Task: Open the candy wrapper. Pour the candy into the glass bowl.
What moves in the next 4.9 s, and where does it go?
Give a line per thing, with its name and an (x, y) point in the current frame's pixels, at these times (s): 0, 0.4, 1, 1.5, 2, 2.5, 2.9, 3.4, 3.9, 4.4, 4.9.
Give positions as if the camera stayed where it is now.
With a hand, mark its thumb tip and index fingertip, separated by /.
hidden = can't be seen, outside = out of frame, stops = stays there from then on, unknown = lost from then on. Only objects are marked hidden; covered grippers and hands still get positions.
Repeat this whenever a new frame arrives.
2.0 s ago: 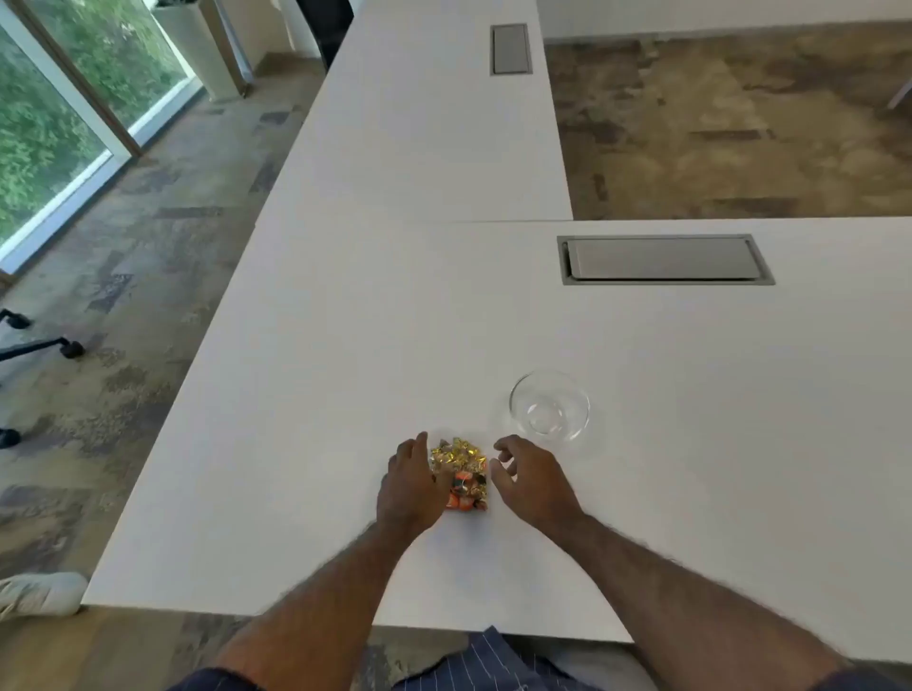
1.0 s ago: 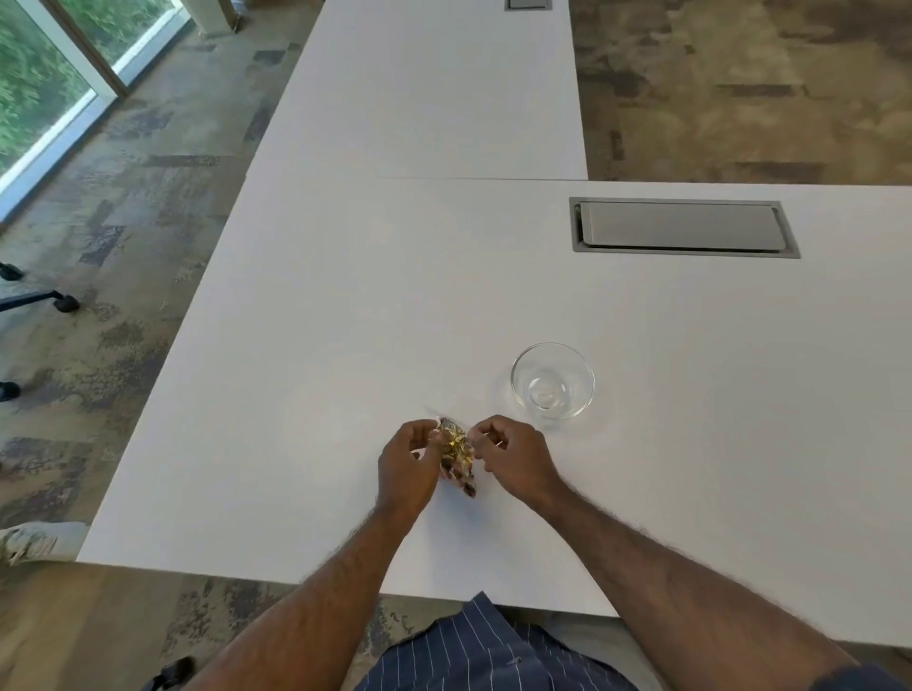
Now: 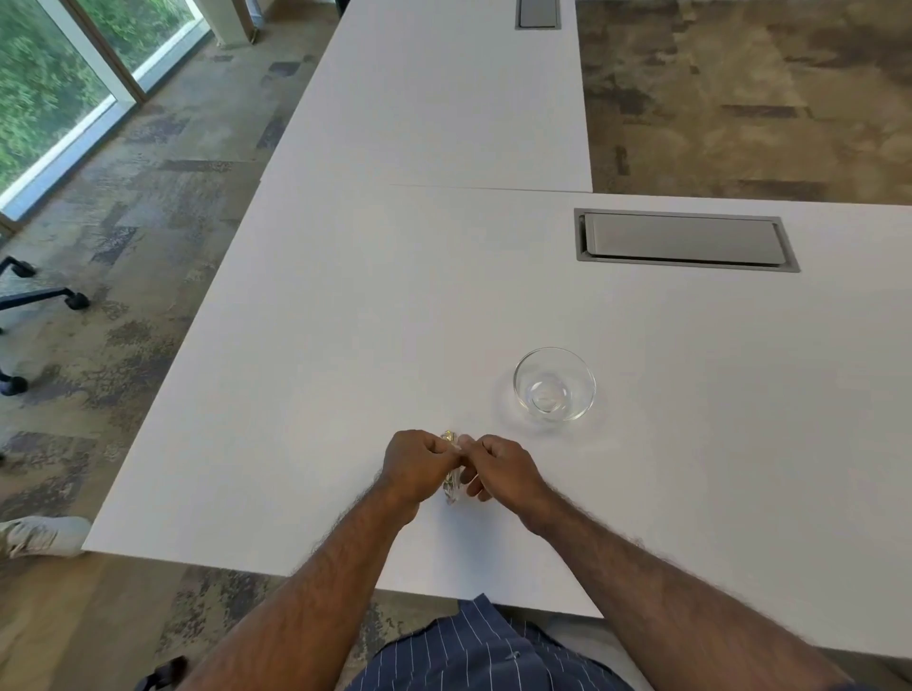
clear plastic candy bag: (452, 464) (456, 473) (457, 478) (457, 478) (456, 479) (462, 453) (464, 452) (468, 465) (466, 454) (528, 430) (596, 391)
orange and gold wrapped candies: hidden hidden hidden hidden hidden hidden hidden (466, 462) (466, 450) (526, 425) (593, 397)
left hand: (462, 458)/(447, 475) (463, 475)/(455, 481) (464, 485)/(449, 486) (458, 475)/(458, 469) (459, 471)/(459, 472) (456, 471)/(463, 471) (456, 471)/(465, 474) (441, 451)/(443, 439) (441, 439)/(446, 446) (505, 399)/(515, 403) (497, 357)/(506, 359)
right hand: (461, 437)/(464, 469) (472, 453)/(467, 479) (462, 460)/(464, 483) (457, 456)/(465, 470) (465, 461)/(468, 475) (474, 462)/(474, 471) (472, 463)/(481, 473) (486, 446)/(502, 453) (495, 432)/(507, 445) (530, 416)/(497, 420) (606, 394)/(590, 384)

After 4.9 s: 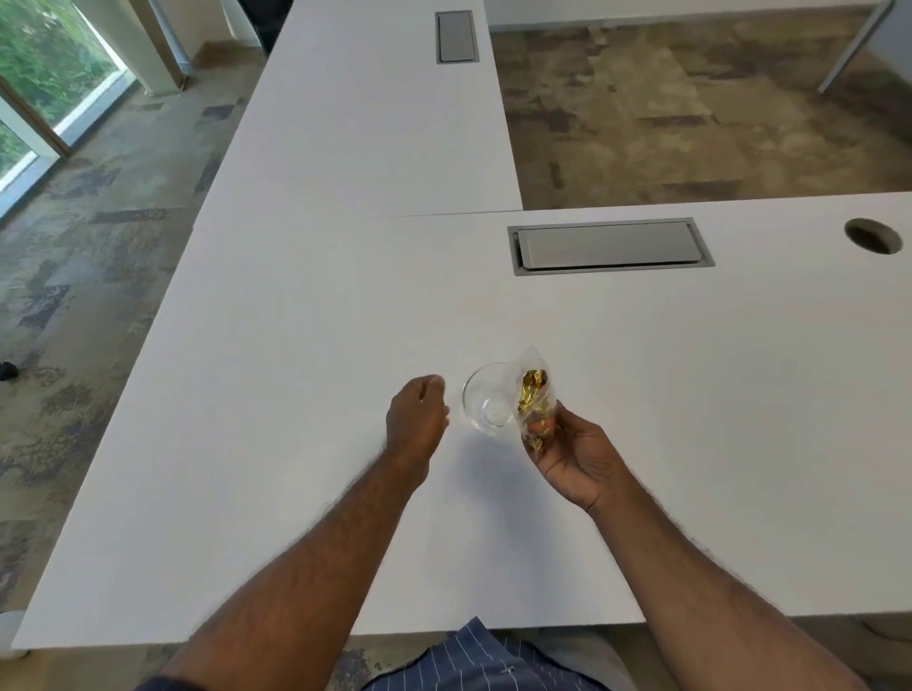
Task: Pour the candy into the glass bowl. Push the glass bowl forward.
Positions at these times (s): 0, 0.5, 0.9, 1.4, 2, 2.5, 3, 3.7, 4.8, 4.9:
clear plastic candy bag: (536, 402) (536, 404) (511, 390) (507, 375) (491, 341) (416, 399) (416, 470) (426, 464) (405, 446) (405, 446)
orange and gold wrapped candies: (536, 407) (536, 405) (504, 405) stops
left hand: (438, 380)/(448, 381) (483, 416)/(482, 391) (498, 408)/(493, 391) (494, 411)/(495, 390) (459, 423)/(458, 403) (398, 420)/(388, 413) (395, 470)/(376, 456) (426, 501)/(416, 458) (469, 382)/(479, 379) (475, 382)/(481, 379)
right hand: (545, 403)/(531, 395) (560, 392)/(552, 388) (536, 374)/(531, 374) (517, 343)/(519, 344) (535, 339)/(538, 338) (438, 425)/(459, 418) (440, 486)/(448, 445) (438, 501)/(444, 456) (530, 386)/(519, 383) (528, 389)/(517, 383)

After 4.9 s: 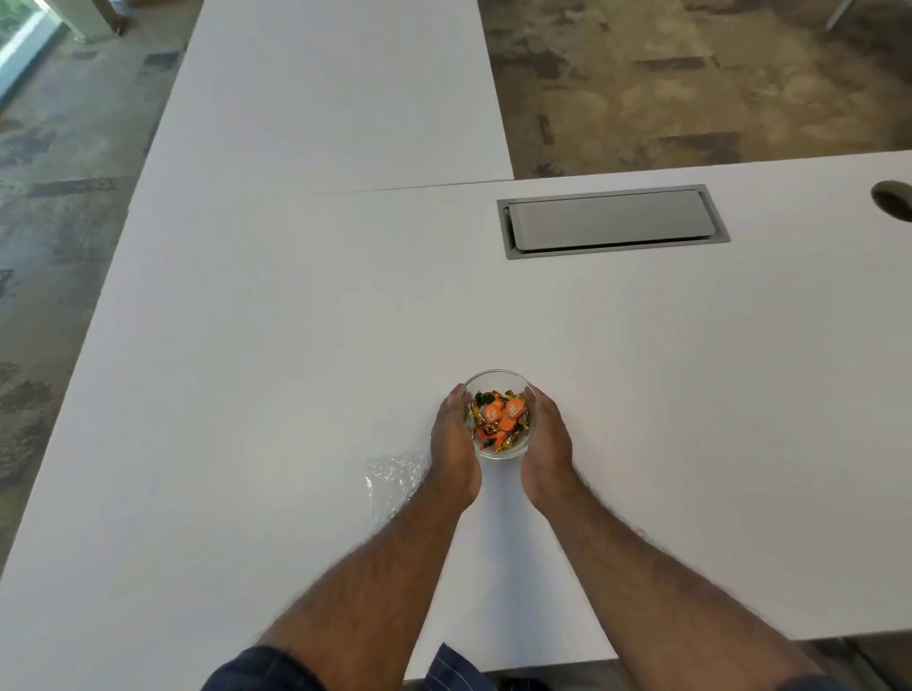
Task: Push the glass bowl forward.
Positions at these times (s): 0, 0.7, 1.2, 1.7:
glass bowl: (499, 413) (626, 330) (667, 318) (670, 324)
orange and gold wrapped candies: (499, 419) (624, 338) (664, 326) (665, 330)
left hand: (468, 395)/(474, 388) (595, 312)/(594, 305) (637, 296)/(634, 293) (636, 305)/(632, 305)
right hand: (528, 399)/(515, 392) (673, 321)/(639, 317) (717, 309)/(680, 308) (732, 305)/(702, 311)

